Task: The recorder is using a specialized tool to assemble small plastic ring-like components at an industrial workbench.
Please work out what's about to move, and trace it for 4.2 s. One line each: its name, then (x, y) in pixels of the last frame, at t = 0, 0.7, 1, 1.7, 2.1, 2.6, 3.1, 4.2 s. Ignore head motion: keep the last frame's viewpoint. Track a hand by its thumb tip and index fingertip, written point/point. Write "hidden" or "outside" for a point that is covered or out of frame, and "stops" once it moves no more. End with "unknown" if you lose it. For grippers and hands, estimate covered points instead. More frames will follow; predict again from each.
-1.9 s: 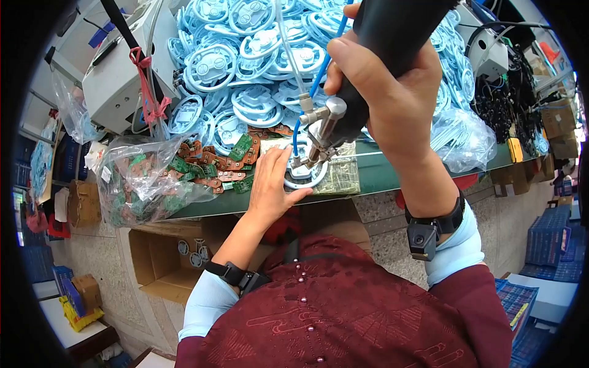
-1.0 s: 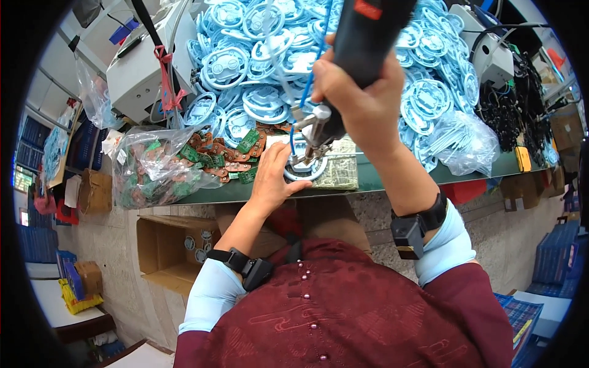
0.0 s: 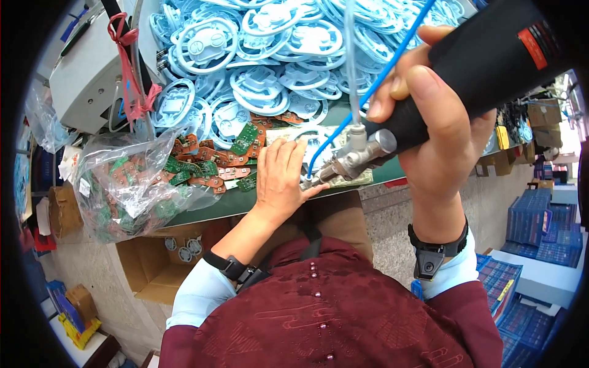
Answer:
black electric screwdriver: (451, 83) (458, 91) (468, 100) (476, 49) (478, 64) (472, 61) (465, 63) (473, 16)
light blue ring assembly with antenna: (311, 158) (314, 159) (306, 160) (313, 158) (313, 155) (312, 156) (308, 153) (240, 180)
left hand: (322, 186)/(304, 140) (322, 182)/(305, 139) (320, 181)/(302, 140) (336, 185)/(333, 143) (334, 181)/(342, 167) (334, 181)/(343, 159) (332, 179)/(341, 162) (245, 200)/(223, 168)
right hand: (437, 83)/(433, 25) (414, 84)/(415, 36) (388, 126)/(401, 67) (453, 31)/(452, 6) (452, 49)/(451, 19) (450, 45)/(451, 18) (427, 56)/(434, 37) (437, 98)/(446, 83)

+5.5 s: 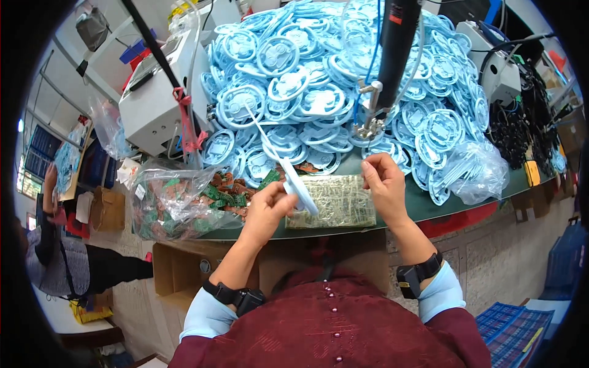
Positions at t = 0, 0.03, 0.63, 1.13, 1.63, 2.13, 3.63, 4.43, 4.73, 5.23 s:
black electric screwdriver: (394, 53) (394, 53) (398, 49) (393, 39) (391, 35) outside (404, 24) (390, 36) (390, 37) (385, 53)
light blue ring assembly with antenna: (298, 187) (301, 187) (312, 197) stops
left hand: (295, 198)/(297, 192) (299, 201)/(296, 189) (365, 142)/(333, 86) (381, 100)/(345, 57) (381, 100)/(345, 57) (398, 54)/(347, 13) (401, 77)/(345, 29) (391, 90)/(345, 45) (392, 93)/(347, 46) (371, 118)/(328, 58)
right hand: (365, 163)/(365, 165) (368, 161)/(368, 162) (374, 136)/(385, 117) (354, 126)/(363, 116) (353, 130)/(361, 119) (366, 106)/(369, 96) (370, 123)/(366, 110) (362, 123)/(367, 116) stops

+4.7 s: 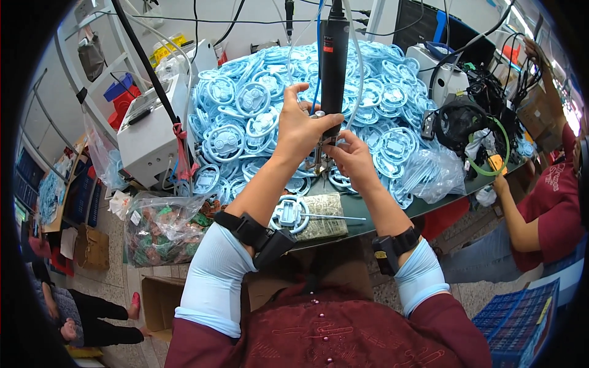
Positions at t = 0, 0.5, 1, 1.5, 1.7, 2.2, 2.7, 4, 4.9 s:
light blue ring assembly with antenna: (290, 214) (290, 214) (291, 218) (267, 208) (264, 209) (272, 199) (278, 185) hidden hidden
light blue ring base: hidden hidden hidden hidden hidden hidden hidden (278, 190) (309, 208)
small brown and green circuit board: hidden hidden hidden hidden hidden hidden hidden (258, 232) (279, 224)
left hand: (341, 119)/(306, 88) (327, 140)/(293, 99) (291, 233)/(288, 203) (273, 225)/(257, 202) (263, 215)/(260, 206) (265, 206)/(261, 209) (274, 193)/(269, 179) (255, 240)/(252, 233) (284, 237)/(274, 220)
right hand: (324, 147)/(326, 140) (325, 149)/(325, 142) (349, 176)/(349, 167) (330, 193)/(329, 185) (304, 216)/(303, 203) (291, 212)/(289, 197) (295, 200)/(299, 190) (294, 186)/(294, 187) (324, 227)/(323, 223)

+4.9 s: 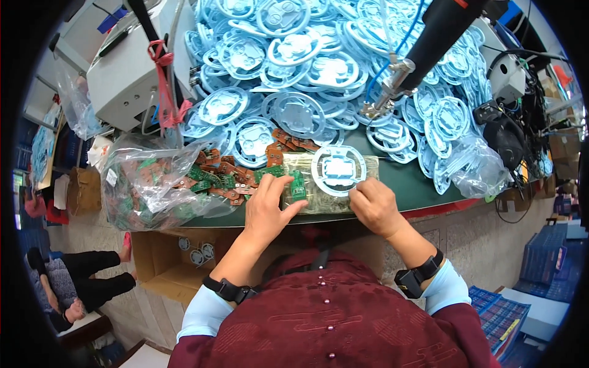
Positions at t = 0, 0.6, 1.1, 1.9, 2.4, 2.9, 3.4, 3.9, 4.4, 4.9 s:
light blue ring base: (339, 170) (347, 175) (339, 176) (339, 177) (327, 183) (325, 183) (319, 185) (317, 182) (325, 182) (323, 183)
small brown and green circuit board: (297, 185) (301, 184) (303, 188) (307, 190) (323, 186) (322, 184) (314, 184) (314, 182) (321, 181) (319, 183)
thin light blue plastic stick: hidden hidden hidden hidden hidden hidden hidden hidden (376, 177) (362, 184)
left hand: (301, 202)/(291, 179) (288, 184)/(289, 167) (297, 191)/(300, 183) (305, 192)/(305, 185) (322, 188)/(325, 181) (321, 186)/(324, 180) (308, 197)/(318, 178) (306, 196)/(315, 176) (324, 213)/(321, 176) (324, 214)/(317, 179)
right hand: (354, 198)/(354, 195) (374, 192)/(372, 184) (363, 198)/(356, 186) (362, 199)/(356, 186) (348, 207)/(343, 193) (347, 207)/(343, 193) (438, 185)/(442, 178) (455, 169)/(452, 162) (402, 185)/(400, 178) (373, 190)/(375, 185)

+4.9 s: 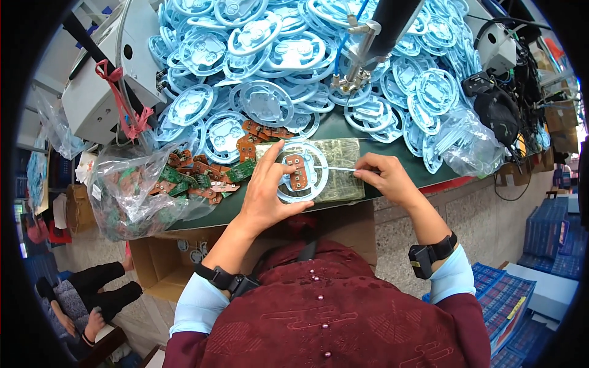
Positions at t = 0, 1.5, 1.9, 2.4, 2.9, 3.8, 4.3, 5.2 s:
black electric screwdriver: (390, 23) (390, 23) (393, 8) (344, 20) (375, 33) (339, 49) (329, 23) (308, 34)
light blue ring base: (301, 172) (303, 172) (301, 172) (295, 180) (295, 181) (296, 182) (289, 183) (293, 178)
small brown and green circuit board: (296, 172) (299, 172) (297, 173) (294, 177) (292, 180) (296, 184) (289, 182) (294, 177)
thin light blue plastic stick: (344, 169) (340, 167) (354, 168) (337, 174) (335, 177) (334, 182) (323, 182) (329, 171)
left hand: (306, 204)/(293, 168) (305, 205)/(296, 169) (304, 206)/(295, 171) (308, 182)/(301, 161) (302, 175)/(292, 168) (301, 177)/(296, 166) (295, 195)/(288, 172) (302, 209)/(304, 181)
right hand: (357, 175)/(358, 169) (353, 170)/(352, 165) (374, 15)/outside (332, 1)/(317, 8) outside (283, 56)/(294, 8) (285, 5)/outside (279, 11)/outside

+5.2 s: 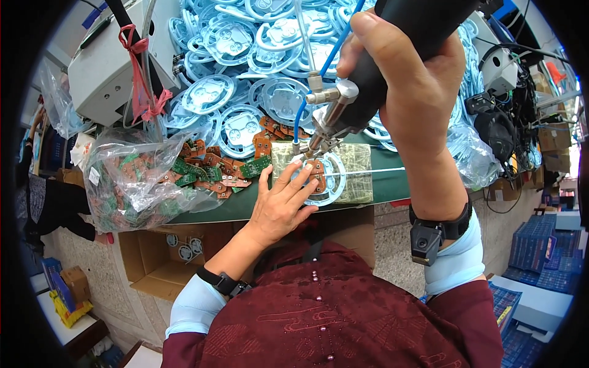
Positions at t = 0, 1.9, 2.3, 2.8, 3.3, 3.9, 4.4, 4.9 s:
black electric screwdriver: (391, 51) (445, 76) (434, 72) (490, 56) (443, 19) stops
thin light blue plastic stick: (364, 172) hidden hidden (381, 172) (396, 171) stops
light blue ring cover: (284, 101) (284, 101) (284, 101) (284, 101) (280, 103) (296, 124) (320, 175) (332, 178)
left hand: (310, 210)/(315, 183) (322, 192)/(318, 148) (322, 194)/(321, 148) (321, 195)/(314, 168) (257, 101)/(250, 84) (259, 106)/(271, 117) (293, 169)/(290, 165) (321, 189)/(318, 175)
right hand: (360, 20)/outside (408, 62)/(423, 19) (388, 64)/(404, 29) (457, 43)/(463, 14) (468, 106)/(491, 94) (318, 163)/(309, 150) (343, 203)/(339, 193) (320, 198)/(344, 142)

